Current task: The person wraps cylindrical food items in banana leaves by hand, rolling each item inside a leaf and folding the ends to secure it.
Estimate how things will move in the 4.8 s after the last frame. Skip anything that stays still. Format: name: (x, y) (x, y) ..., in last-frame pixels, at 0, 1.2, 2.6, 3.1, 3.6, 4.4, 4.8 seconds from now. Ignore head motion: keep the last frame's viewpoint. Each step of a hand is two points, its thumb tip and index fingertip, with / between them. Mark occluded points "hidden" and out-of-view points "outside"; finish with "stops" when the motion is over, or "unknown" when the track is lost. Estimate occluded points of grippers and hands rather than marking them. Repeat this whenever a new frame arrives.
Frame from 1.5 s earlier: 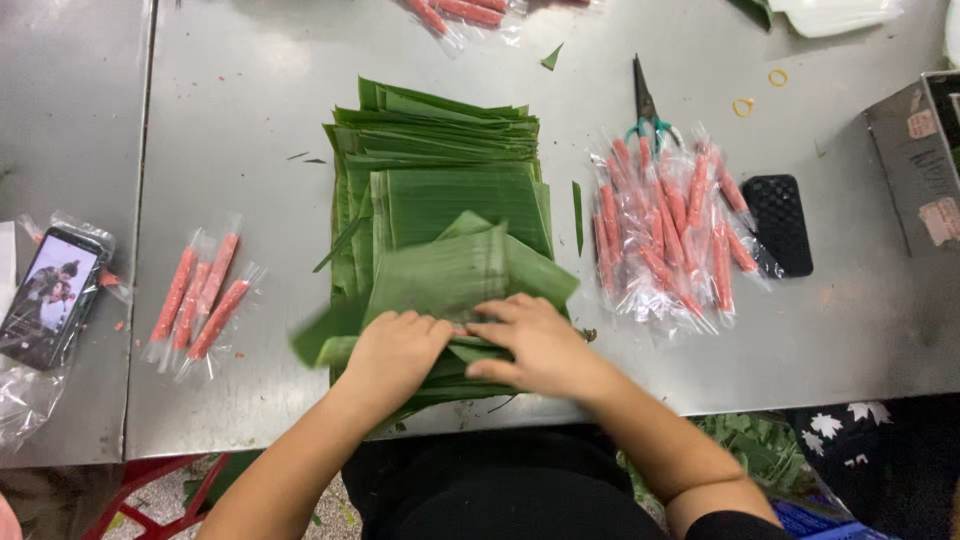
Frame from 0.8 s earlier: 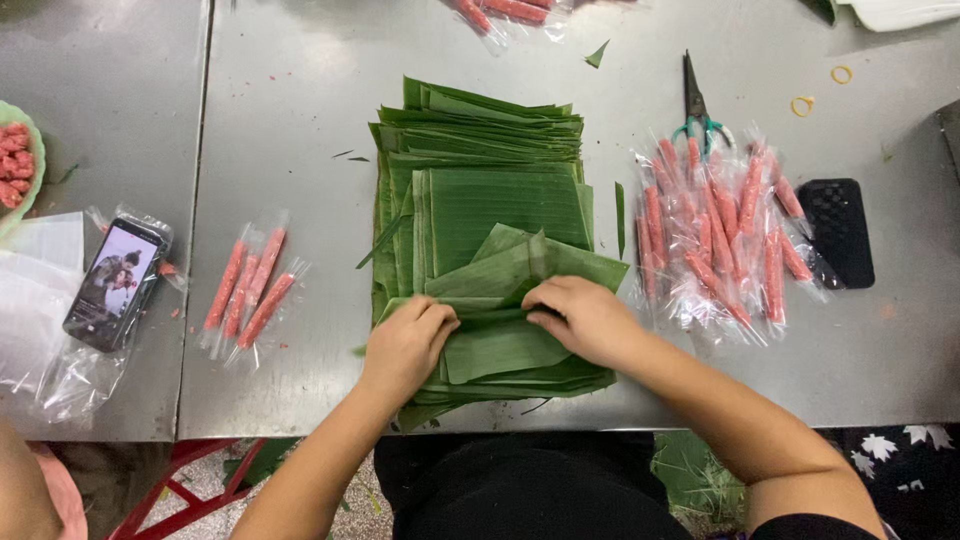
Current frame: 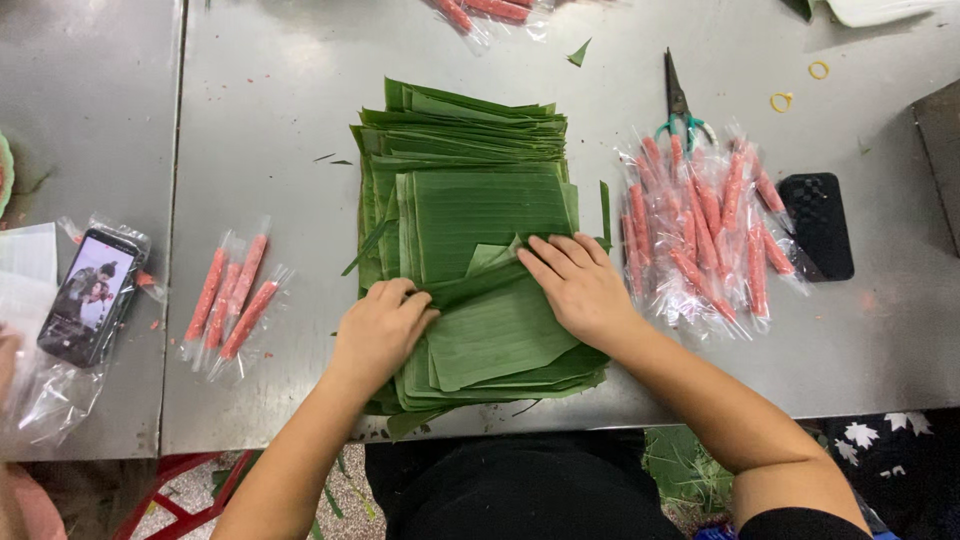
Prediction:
rolled banana leaf wrap: (477, 282) (529, 293) hidden hidden hidden hidden hidden
small banana leaf wrapper: (498, 339) (498, 339) (453, 289) (344, 270) (289, 280) (427, 294) (436, 301)
large banana leaf sheet: (487, 218) (487, 218) (487, 218) (487, 218) (487, 218) (451, 251) (465, 237)
left hand: (430, 314)/(423, 300) (502, 336)/(474, 264) (440, 322)/(438, 308) (344, 325)/(345, 295) (254, 334)/(236, 325) (456, 361)/(456, 339) (439, 344)/(458, 336)
right hand: (545, 280)/(524, 248) (580, 324)/(593, 228) outside (549, 235)/(565, 204) (539, 230)/(557, 204) (496, 153)/(491, 109) (522, 194)/(545, 153)

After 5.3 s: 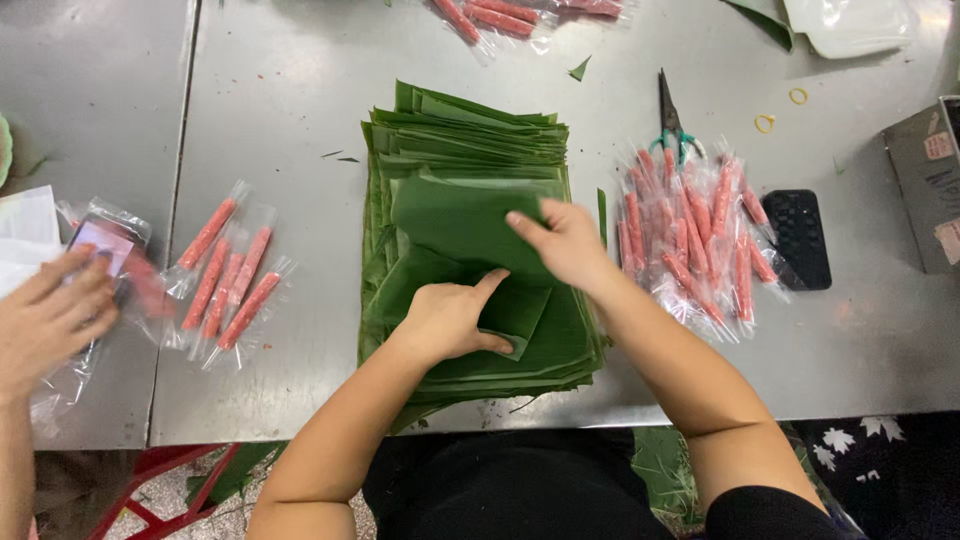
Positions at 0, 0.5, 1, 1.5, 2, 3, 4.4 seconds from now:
small banana leaf wrapper: (458, 297) (458, 298) (462, 269) (443, 262) (457, 255) (457, 291) (487, 311)
large banana leaf sheet: (477, 225) (870, 112) (540, 278) (609, 229) stops
plastic-wrapped pink sausage: hidden hidden hidden hidden hidden (693, 245) (537, 301)
left hand: (504, 357)/(500, 272) (480, 351)/(488, 297) (462, 286)/(482, 268) (467, 306)/(478, 251) (468, 289)/(481, 245) (510, 337)/(512, 321) (464, 330)/(459, 306)
right hand: (511, 219)/(529, 218) (857, 160)/(925, 82) (557, 311)/(546, 262) (623, 291)/(656, 321) (921, 390)/(900, 405) (741, 275)/(742, 258) (545, 320)/(533, 274)

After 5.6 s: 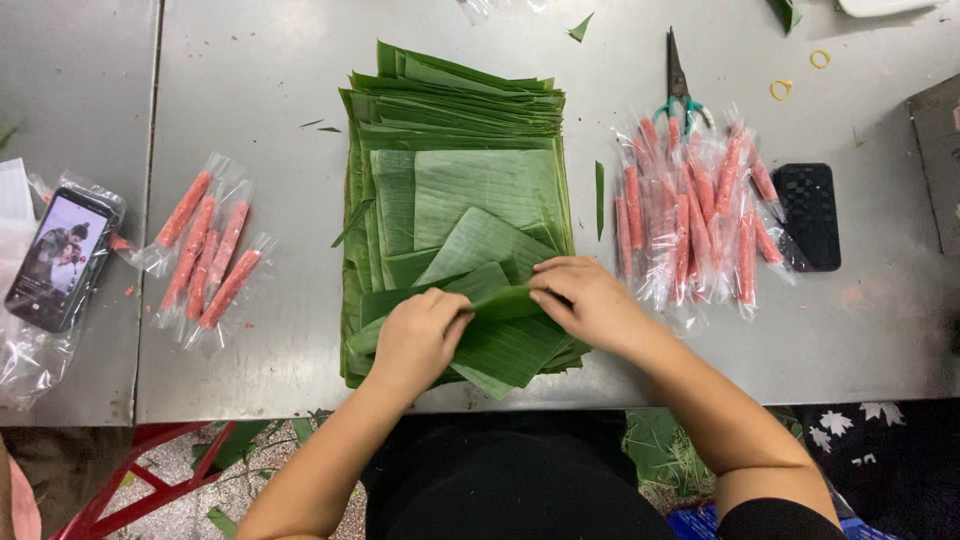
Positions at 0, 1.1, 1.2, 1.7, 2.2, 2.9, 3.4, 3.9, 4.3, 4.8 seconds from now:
small banana leaf wrapper: (480, 300) (473, 272) (470, 269) (472, 259) (481, 238) (538, 238) hidden hidden hidden hidden
large banana leaf sheet: (507, 345) (493, 332) (493, 332) (493, 332) (493, 332) (493, 332) (505, 289) (403, 236) (300, 187) (419, 261)
pale banana leaf piece: hidden hidden hidden hidden hidden hidden hidden (497, 320) (492, 279) (560, 250)
left hand: (471, 319)/(466, 308) (425, 292)/(428, 282) (428, 293)/(426, 280) (422, 283)/(421, 279) (426, 257)/(424, 220) (504, 242)/(521, 217) (494, 385)/(539, 314) (370, 290)/(391, 245) (362, 306)/(357, 263) (446, 324)/(462, 291)
right hand: (534, 300)/(528, 284) (527, 280)/(508, 253) (527, 274)/(506, 248) (524, 271)/(510, 239) (550, 233)/(537, 195) (596, 222)/(581, 197) unknown

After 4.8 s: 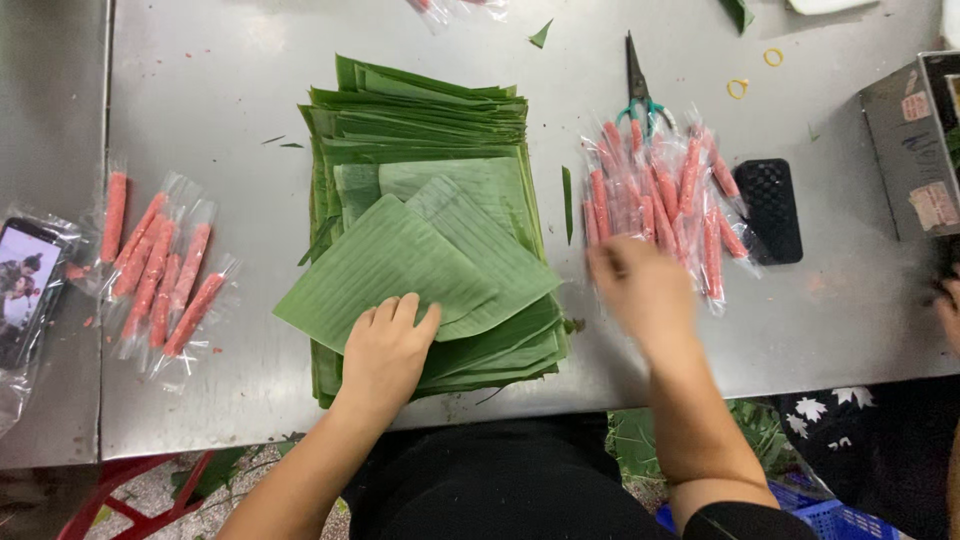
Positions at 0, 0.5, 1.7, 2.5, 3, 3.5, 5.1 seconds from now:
large banana leaf sheet: (387, 274) (410, 273) (450, 290) (439, 277) (443, 249) (477, 271) hidden
pale banana leaf piece: (487, 255) (487, 255) (461, 254) (453, 333) (453, 333) (453, 333) (459, 291)
left hand: (421, 336)/(435, 302) (429, 336)/(444, 313) (427, 315)/(424, 305) (406, 306)/(392, 298) (385, 274)/(389, 256) (457, 303)/(439, 241) (393, 266)/(394, 249)
right hand: (586, 268)/(595, 257) (647, 268)/(666, 258) (507, 295)/(499, 277) (495, 271)/(477, 248) (504, 255)/(493, 209) (518, 280)/(538, 198) (867, 192)/(885, 163)

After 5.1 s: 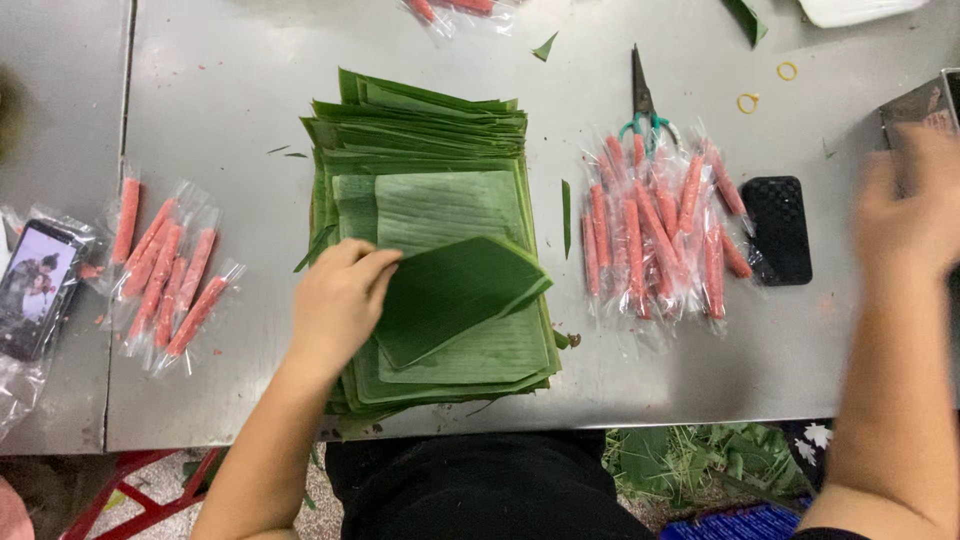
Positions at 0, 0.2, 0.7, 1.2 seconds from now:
pale banana leaf piece: (458, 293) (460, 277) (450, 231) (357, 249)
banana leaf piece: (468, 305) (474, 294) (434, 279) (434, 279)
left hand: (395, 266)/(396, 249) (414, 283)/(411, 244) (408, 342)/(407, 303) (375, 294)/(387, 268)
right hand: (881, 205)/(900, 176) (575, 287)/(570, 262) (519, 268)/(523, 254) (574, 256)/(583, 238)

